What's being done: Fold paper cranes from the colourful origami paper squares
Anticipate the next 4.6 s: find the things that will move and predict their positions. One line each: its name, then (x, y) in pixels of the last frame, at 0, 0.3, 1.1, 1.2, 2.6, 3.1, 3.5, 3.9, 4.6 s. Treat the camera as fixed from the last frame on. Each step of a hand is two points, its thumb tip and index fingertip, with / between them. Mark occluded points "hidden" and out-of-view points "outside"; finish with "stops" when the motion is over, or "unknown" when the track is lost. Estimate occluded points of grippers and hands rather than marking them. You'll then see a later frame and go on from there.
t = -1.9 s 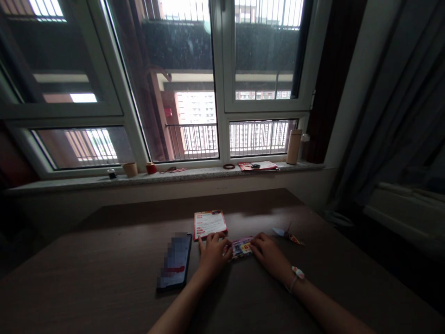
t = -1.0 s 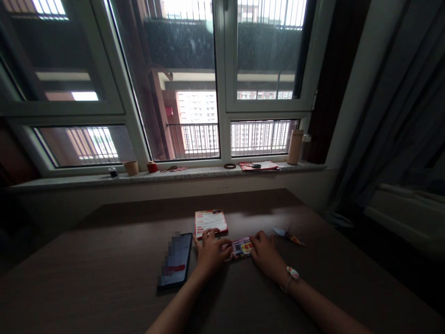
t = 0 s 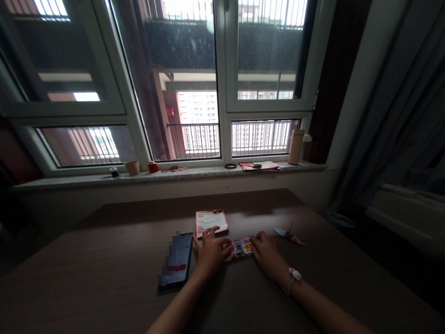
right hand: (253, 245)/(248, 239) (253, 244)/(248, 240) (248, 249)/(246, 242) (248, 249)/(246, 242) (245, 252)/(245, 243) stops

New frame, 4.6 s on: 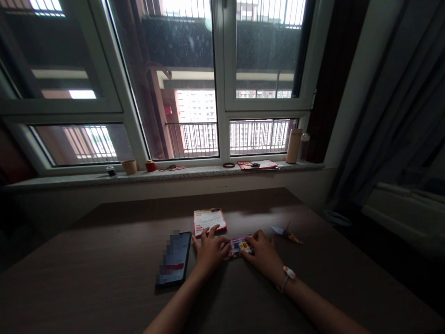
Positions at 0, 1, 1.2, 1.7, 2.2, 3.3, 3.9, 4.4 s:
left hand: (229, 246)/(229, 242) (235, 257)/(229, 241) (236, 258)/(229, 241) (235, 258)/(228, 240) (234, 256)/(229, 240) (243, 262)/(244, 249) stops
right hand: (242, 251)/(244, 241) (240, 253)/(247, 240) (243, 253)/(247, 238) (254, 253)/(250, 236) (260, 253)/(249, 236) (249, 243)/(247, 240) (247, 248)/(243, 245) (248, 256)/(243, 247)

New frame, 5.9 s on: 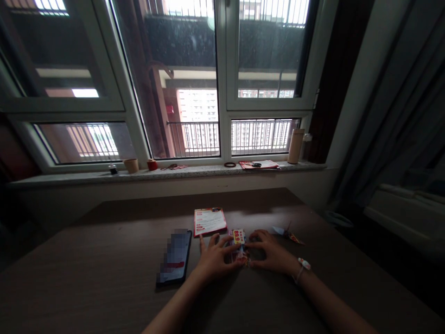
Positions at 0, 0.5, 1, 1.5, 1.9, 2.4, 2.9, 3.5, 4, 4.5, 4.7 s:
colourful folded origami paper: (240, 248) (239, 251) (239, 251) (239, 252) (238, 252) (238, 256) (239, 254) (239, 256) (240, 258) stops
right hand: (251, 267)/(244, 246) (250, 261)/(246, 252) (250, 244)/(246, 241) (249, 242)/(243, 234) (248, 247)/(242, 240) (245, 254)/(242, 244) (243, 246)/(242, 234) (248, 244)/(243, 235) (247, 244)/(245, 244) (248, 244)/(247, 244) (249, 251)/(247, 245)

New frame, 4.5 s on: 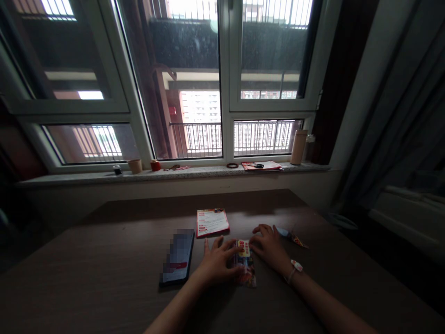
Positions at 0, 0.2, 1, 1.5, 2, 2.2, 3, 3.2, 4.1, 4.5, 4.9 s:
colourful folded origami paper: (244, 263) (244, 262) (244, 257) (241, 253) (242, 252) (241, 252) (240, 251) (240, 251) (240, 254) stops
left hand: (243, 271)/(244, 248) (244, 272)/(244, 249) (243, 265)/(241, 244) (241, 259)/(238, 241) (241, 258)/(238, 241) unknown
right hand: (251, 246)/(250, 245) (252, 252)/(249, 246) (251, 261)/(246, 247) (249, 258)/(246, 252) (252, 266)/(247, 252) (252, 267)/(247, 252) (250, 264)/(247, 251) (253, 271)/(247, 250) (251, 259)/(247, 253) (252, 259)/(247, 256) (250, 253)/(246, 245)

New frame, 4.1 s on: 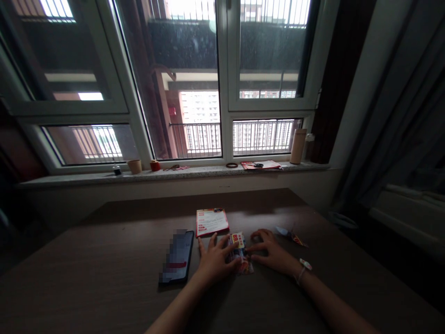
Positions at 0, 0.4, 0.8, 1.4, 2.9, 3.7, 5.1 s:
right hand: (251, 259)/(247, 252) (252, 258)/(247, 255) (250, 252)/(246, 244) (248, 244)/(246, 233) (250, 246)/(244, 238) (247, 252)/(244, 240) (251, 275)/(245, 247)

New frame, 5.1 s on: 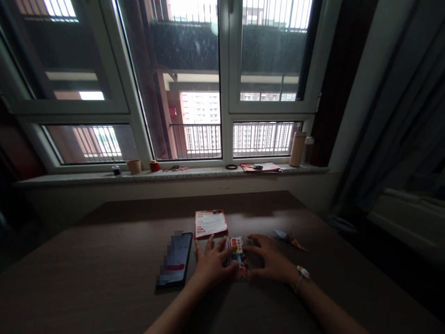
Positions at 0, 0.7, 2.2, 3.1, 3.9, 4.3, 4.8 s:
right hand: (248, 279)/(242, 250) (248, 263)/(244, 258) (245, 252)/(241, 242) (244, 241)/(239, 233) (245, 243)/(243, 239) (244, 245)/(243, 238) (245, 252)/(242, 243)

